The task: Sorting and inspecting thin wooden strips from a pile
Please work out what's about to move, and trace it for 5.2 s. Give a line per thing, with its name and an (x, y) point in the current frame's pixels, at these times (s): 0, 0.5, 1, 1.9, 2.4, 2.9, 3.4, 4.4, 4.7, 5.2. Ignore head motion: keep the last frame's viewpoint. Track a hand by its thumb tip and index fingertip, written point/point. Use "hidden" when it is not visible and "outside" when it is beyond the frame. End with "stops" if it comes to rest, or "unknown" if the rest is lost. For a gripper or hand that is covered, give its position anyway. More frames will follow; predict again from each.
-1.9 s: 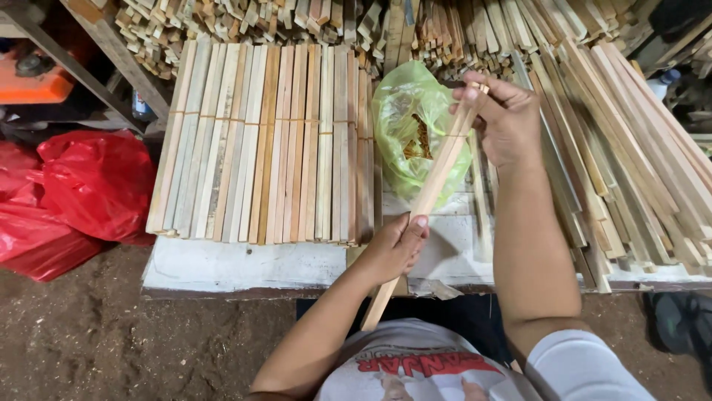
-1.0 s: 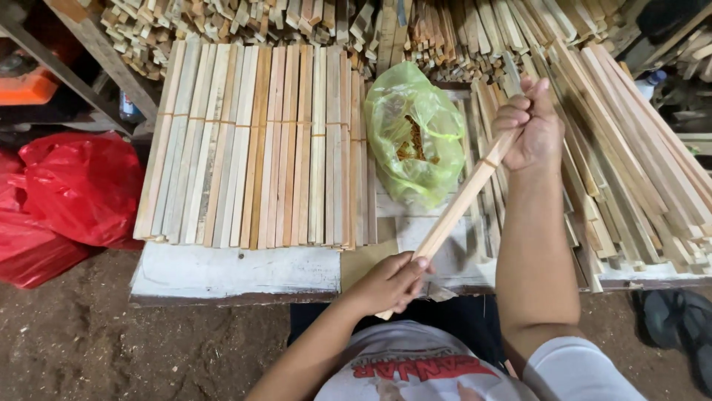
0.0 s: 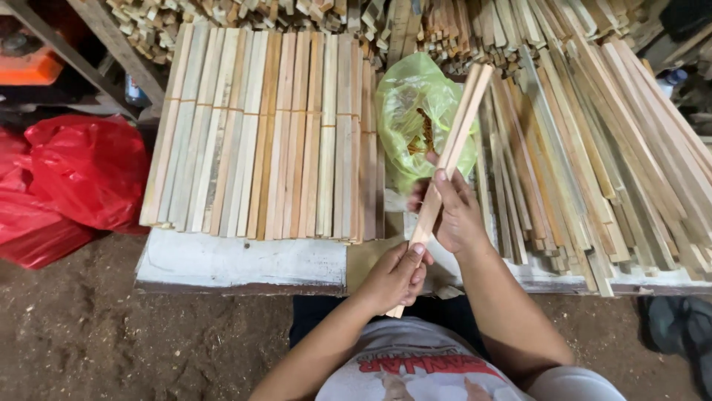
pinkish wooden strip bundle: (438, 187) (355, 145) (180, 120) (179, 118) (180, 110) (179, 121) stops
pale wooden strip bundle: hidden hidden hidden hidden hidden hidden (500, 170) (492, 192) (499, 188) (458, 141)
left hand: (417, 246)/(428, 260) (349, 262)/(350, 253) (184, 214)/(162, 206) (174, 193)/(158, 180) (185, 197)/(166, 173) (305, 213)/(274, 176) (483, 239)/(480, 221) (484, 243)/(479, 232) (488, 247)/(489, 238) (467, 165)/(472, 164)
right hand: (437, 169)/(430, 155) (348, 142)/(352, 143) (180, 113)/(190, 76) (185, 110)/(183, 106) (216, 134)/(203, 107) (436, 209)/(441, 181) (496, 243)/(501, 238) (492, 263)/(495, 250) (495, 271)/(497, 251) (454, 288)/(477, 228)

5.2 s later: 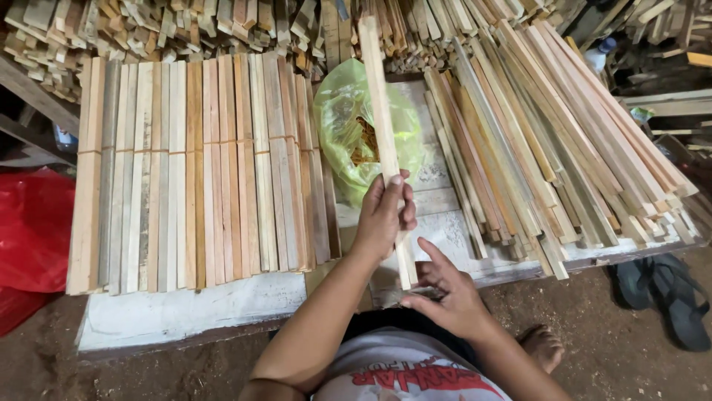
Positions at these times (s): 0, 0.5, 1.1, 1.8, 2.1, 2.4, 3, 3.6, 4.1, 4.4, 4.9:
pale wooden strip bundle: (388, 156) (377, 163) (333, 205) (365, 204) (385, 215) (385, 245) (369, 228) (378, 236) (374, 241) (377, 233) (369, 226)
left hand: (400, 179)/(407, 176) (390, 198)/(399, 191) (336, 205)/(350, 208) (383, 219)/(385, 221) (399, 234)/(397, 239) (374, 255)/(381, 277) (370, 234)/(385, 253) (375, 252)/(380, 270) (373, 248)/(383, 268) (376, 241)/(387, 260) (371, 232)/(384, 247)
right hand: (407, 304)/(422, 240) (398, 292)/(400, 264) (374, 169)/(372, 157) (419, 219)/(413, 224) (420, 208)/(411, 176) (447, 144)/(458, 121) (443, 203)/(436, 229) (434, 105)/(433, 100) (390, 177)/(375, 190) (409, 136)/(388, 139) (382, 167)/(370, 166)

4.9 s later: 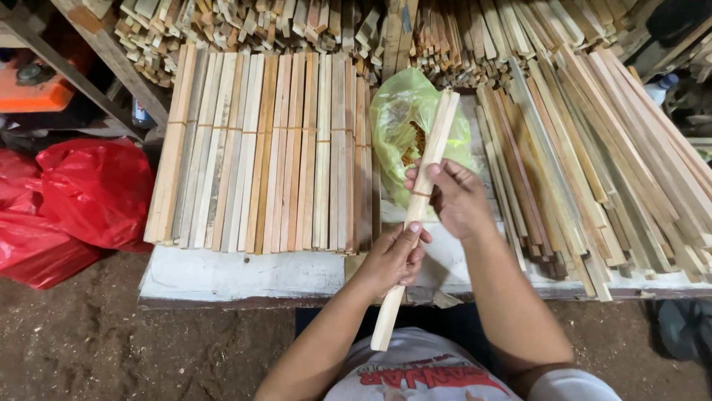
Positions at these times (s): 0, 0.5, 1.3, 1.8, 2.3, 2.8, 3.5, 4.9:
pale wooden strip bundle: (415, 218) (443, 190) (421, 186) (308, 144) (196, 149) (188, 144) stops
left hand: (416, 224)/(426, 240) (411, 265)/(422, 274) (400, 264)/(413, 270) (302, 268)/(302, 257) (194, 234)/(175, 229) (190, 226)/(169, 209) (141, 215)/(140, 202) (481, 256)/(475, 245)
right hand: (436, 164)/(423, 162) (457, 165)/(450, 165) (436, 180)/(434, 178) (309, 153)/(322, 134) (205, 130)/(212, 118) (196, 136)/(194, 122) (264, 230)/(246, 191) (516, 229)/(537, 210)

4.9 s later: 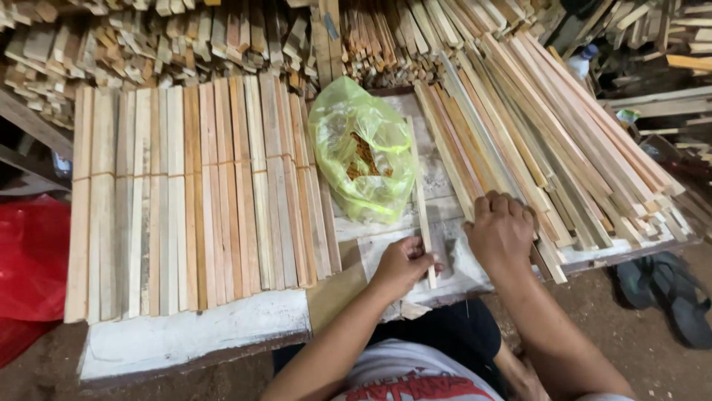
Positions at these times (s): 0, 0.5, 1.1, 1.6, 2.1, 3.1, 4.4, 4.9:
whitish wooden strip bundle: (422, 203) (426, 204) (432, 200) (385, 181) (368, 198) (340, 214) (381, 253) (370, 230)
left hand: (438, 260)/(431, 248) (437, 257)/(430, 246) (436, 263)/(433, 251) (395, 206)/(410, 203) (381, 215)/(389, 213) (353, 224)/(362, 230) (371, 278)/(381, 298) (363, 263)/(376, 278)
right hand: (469, 224)/(484, 203) (478, 228)/(482, 224) (447, 279)/(444, 268) (408, 324)/(410, 266) (392, 324)/(393, 276) (374, 173)/(371, 165) (432, 158)/(428, 149) (420, 158)/(436, 131)

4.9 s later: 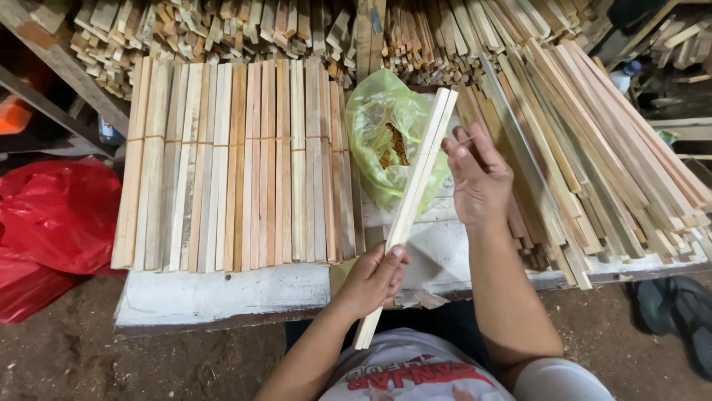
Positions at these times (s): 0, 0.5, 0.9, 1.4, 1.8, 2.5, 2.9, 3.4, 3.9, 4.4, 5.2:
whitish wooden strip bundle: (405, 216) (403, 241) (409, 245) (416, 260) (414, 247) (403, 240) (395, 236) (393, 228) (392, 221) (428, 195) (250, 158)
left hand: (395, 247)/(406, 264) (395, 271)/(398, 289) (400, 271)/(402, 290) (405, 283)/(404, 303) (404, 270)/(408, 290) (399, 259)/(407, 278) (393, 252)/(403, 265) (394, 246)/(405, 261) (376, 238)/(405, 256) (397, 296)/(405, 298) (261, 295)/(259, 272)
right hand: (462, 150)/(480, 125) (466, 137)/(475, 111) (452, 153)/(449, 144) (477, 156)/(479, 153) (438, 188)/(426, 195) (435, 188)/(409, 183) (395, 219)/(380, 222) (402, 217)/(387, 213) (397, 219)/(396, 214) (442, 186)/(441, 180) (257, 171)/(262, 152)

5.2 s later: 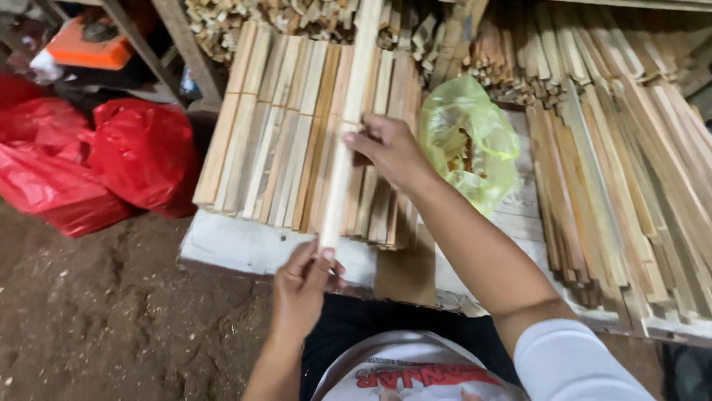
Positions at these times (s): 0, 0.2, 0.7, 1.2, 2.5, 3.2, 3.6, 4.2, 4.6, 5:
whitish wooden strip bundle: (349, 125) (286, 126) (267, 124) stops
reddish-brown wooden strip bundle: hidden hidden hidden hidden (573, 186) (545, 190) (541, 196) (546, 204) (526, 188) (503, 188)
left hand: (330, 256)/(329, 235) (278, 230)/(250, 218) (256, 216)/(243, 203) (247, 210)/(217, 200) (517, 285)/(506, 222) (545, 248)/(527, 232) (546, 254)/(534, 238) (540, 261)/(531, 247) (534, 207)/(535, 209) (514, 187)/(524, 192)
right hand: (351, 139)/(355, 123) (289, 114)/(303, 98) (272, 116)/(283, 99) (275, 119)/(276, 104) (580, 260)/(599, 248) (537, 267)/(550, 260) (564, 271)/(577, 259) (543, 277)/(551, 264) (504, 306)/(519, 277) (491, 316)/(518, 259)

